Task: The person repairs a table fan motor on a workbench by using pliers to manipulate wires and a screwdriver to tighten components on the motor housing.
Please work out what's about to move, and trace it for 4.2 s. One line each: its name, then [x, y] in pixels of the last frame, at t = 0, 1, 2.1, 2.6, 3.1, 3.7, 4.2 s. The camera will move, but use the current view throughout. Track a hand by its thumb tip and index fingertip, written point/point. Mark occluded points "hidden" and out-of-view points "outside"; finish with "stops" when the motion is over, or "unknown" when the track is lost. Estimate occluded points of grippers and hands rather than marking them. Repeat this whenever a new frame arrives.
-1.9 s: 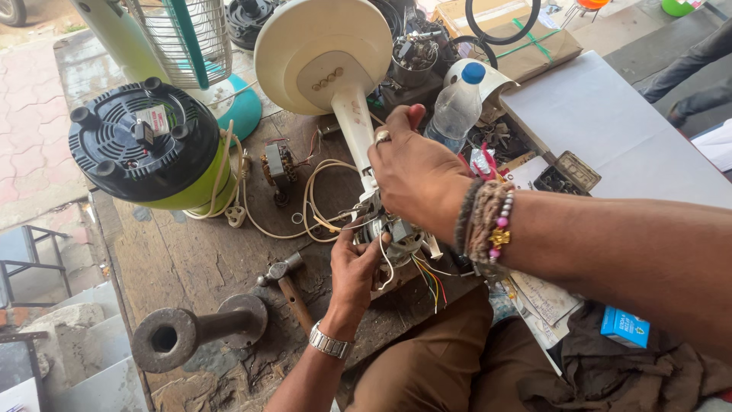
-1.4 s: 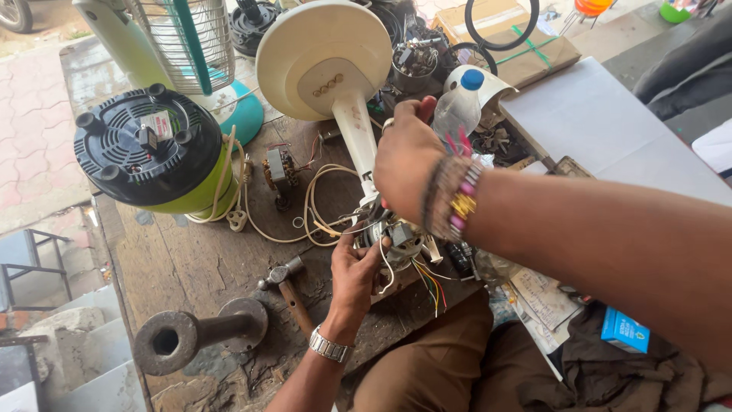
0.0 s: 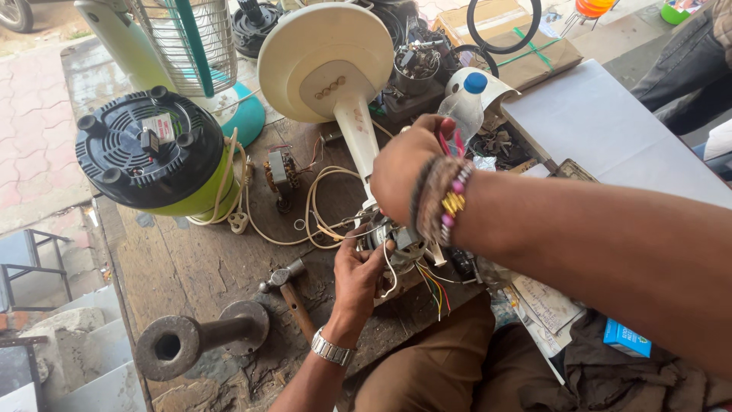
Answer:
red-handled pliers: [444, 133] [441, 127] [433, 126] [424, 129] [412, 117] [441, 131] [404, 129]
right hand: [417, 204]/[420, 179] [423, 206]/[415, 183] [412, 202]/[416, 168] [417, 204]/[413, 173] [416, 198]/[407, 158] [411, 209]/[415, 184] [410, 194]/[400, 155]

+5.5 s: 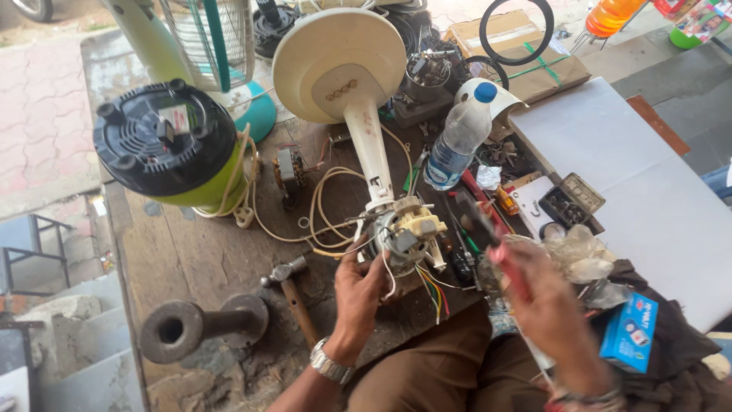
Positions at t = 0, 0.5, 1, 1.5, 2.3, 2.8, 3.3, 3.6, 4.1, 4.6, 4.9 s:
red-handled pliers: [501, 252] [532, 369] outside outside hidden outside outside [602, 380] [548, 361] [492, 381] [495, 386]
cream table fan with exposed motor: [369, 147] [371, 161] [371, 161] [376, 163] [373, 158] [369, 153] stops
left hand: [386, 254]/[369, 231] [399, 284]/[401, 279] [442, 235]/[430, 198] [395, 238]/[382, 210] [397, 240]/[385, 212] [397, 239]/[384, 212] [397, 241]/[384, 213] [399, 239]/[385, 212] [386, 270]/[367, 254] [441, 283]/[409, 258] [403, 279]/[402, 267]
right hand: [500, 276]/[494, 249] [488, 321]/[482, 284] [492, 332]/[486, 296] [502, 297]/[478, 269] [463, 325]/[449, 288] [462, 319]/[452, 291] [464, 323]/[455, 292] [481, 264]/[468, 249] [469, 344]/[471, 306] [454, 393]/[455, 356] [456, 394]/[457, 357]

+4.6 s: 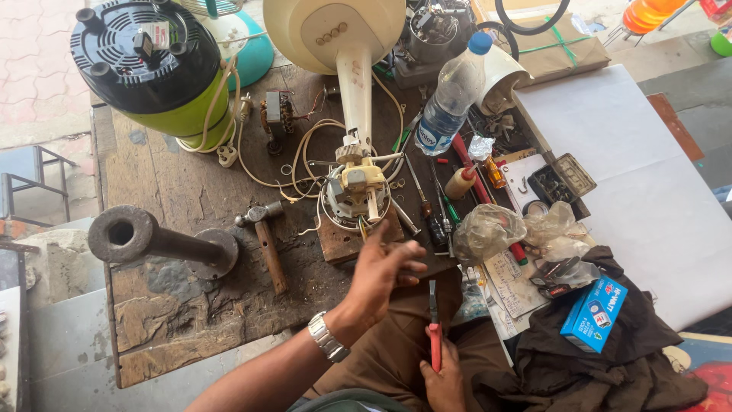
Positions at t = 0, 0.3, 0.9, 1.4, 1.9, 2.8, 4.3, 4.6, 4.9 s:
red-handled pliers: [435, 328] [436, 333] [426, 303] [391, 286] stops
screwdriver with orange and black handle: [428, 214] [428, 214] [428, 214] [424, 210] [439, 243] [440, 283] [443, 270] [445, 252] [448, 239]
left hand: [413, 246]/[389, 222] [376, 237]/[379, 227] [380, 244]/[377, 230] [393, 261]/[389, 240] [393, 258]/[396, 247] [418, 246]/[432, 246] [414, 231]/[425, 238] [411, 220]/[429, 229] [410, 218]/[427, 226]
right hand: [423, 365]/[430, 330] [425, 366]/[431, 332] [429, 335]/[435, 303] [428, 250]/[437, 234] [469, 257]/[463, 244] [474, 310]/[479, 290] [471, 286]/[467, 270] [476, 270]/[480, 251] [482, 246]/[477, 231]

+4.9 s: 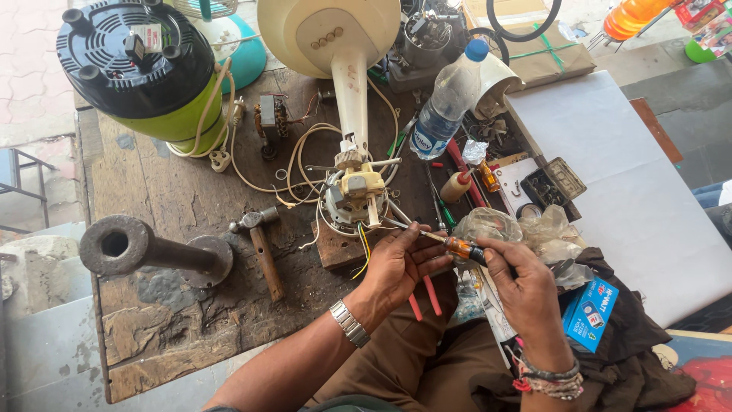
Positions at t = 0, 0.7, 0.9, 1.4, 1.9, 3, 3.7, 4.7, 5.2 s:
red-handled pliers: [422, 293] [422, 293] [418, 294] [443, 333] [464, 216] [424, 246] [440, 224] [423, 246] [426, 244]
screwdriver with orange and black handle: [456, 246] [457, 263] [455, 264] [455, 265] [458, 269] [399, 235] [450, 262] [395, 231] hidden
right hand: [486, 251]/[480, 236] [481, 287]/[477, 277] [405, 312]/[433, 283] [461, 374]/[465, 344] [493, 249]/[472, 212] [445, 284]/[440, 256] [472, 248]/[451, 225] [438, 287]/[444, 277] [442, 283]/[442, 261]

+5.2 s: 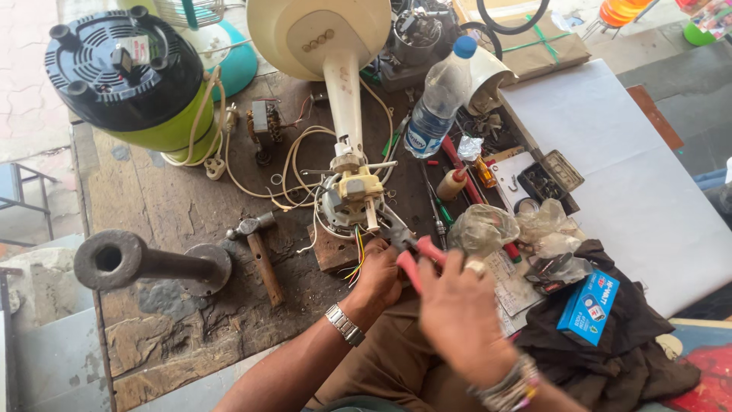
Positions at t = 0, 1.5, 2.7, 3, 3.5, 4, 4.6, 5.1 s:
red-handled pliers: [412, 248] [431, 215] [405, 223] [425, 238] [434, 218] [416, 246] [435, 298] [434, 280]
screwdriver with orange and black handle: hidden [443, 270] [404, 247] [395, 241] [441, 272] [420, 286] [396, 303] [400, 329]
left hand: [406, 238]/[412, 235] [404, 233]/[410, 237] [401, 240]/[409, 235] [404, 240]/[413, 239] [403, 234]/[410, 240] [401, 246]/[406, 239] [399, 290]/[399, 292] [400, 310]/[401, 311]
right hand: [434, 285]/[433, 263] [476, 242]/[444, 214] [422, 280]/[430, 259] [456, 267]/[437, 236] [464, 240]/[440, 218] [430, 294]/[424, 261] [441, 330]/[441, 292] [408, 328]/[406, 302]

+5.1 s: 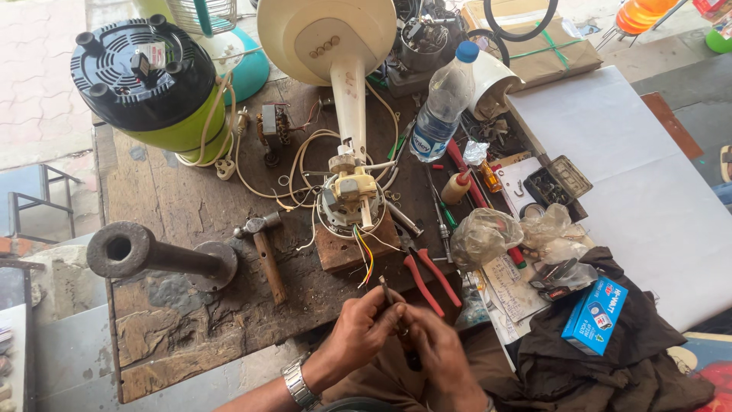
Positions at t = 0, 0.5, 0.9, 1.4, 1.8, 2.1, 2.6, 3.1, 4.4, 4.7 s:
screwdriver with orange and black handle: [401, 328] [410, 337] [413, 331] [428, 261] [414, 228] hidden hidden hidden [414, 243] [414, 243]
left hand: [401, 308]/[403, 309] [340, 217]/[322, 186] [380, 235]/[366, 165] [374, 232]/[372, 172] [371, 230]/[360, 173] [331, 244]/[318, 230] [341, 238]/[347, 239] [354, 232]/[358, 241] [360, 290]/[349, 287] [335, 243]/[329, 241]
right hand: [410, 328]/[409, 303] [395, 350]/[395, 331] [397, 341]/[398, 324] [423, 284]/[439, 254] [409, 252]/[416, 234] [382, 220]/[385, 205] [372, 223]/[381, 214] [374, 225]/[382, 210] [452, 234]/[452, 224] [449, 220]/[447, 211]

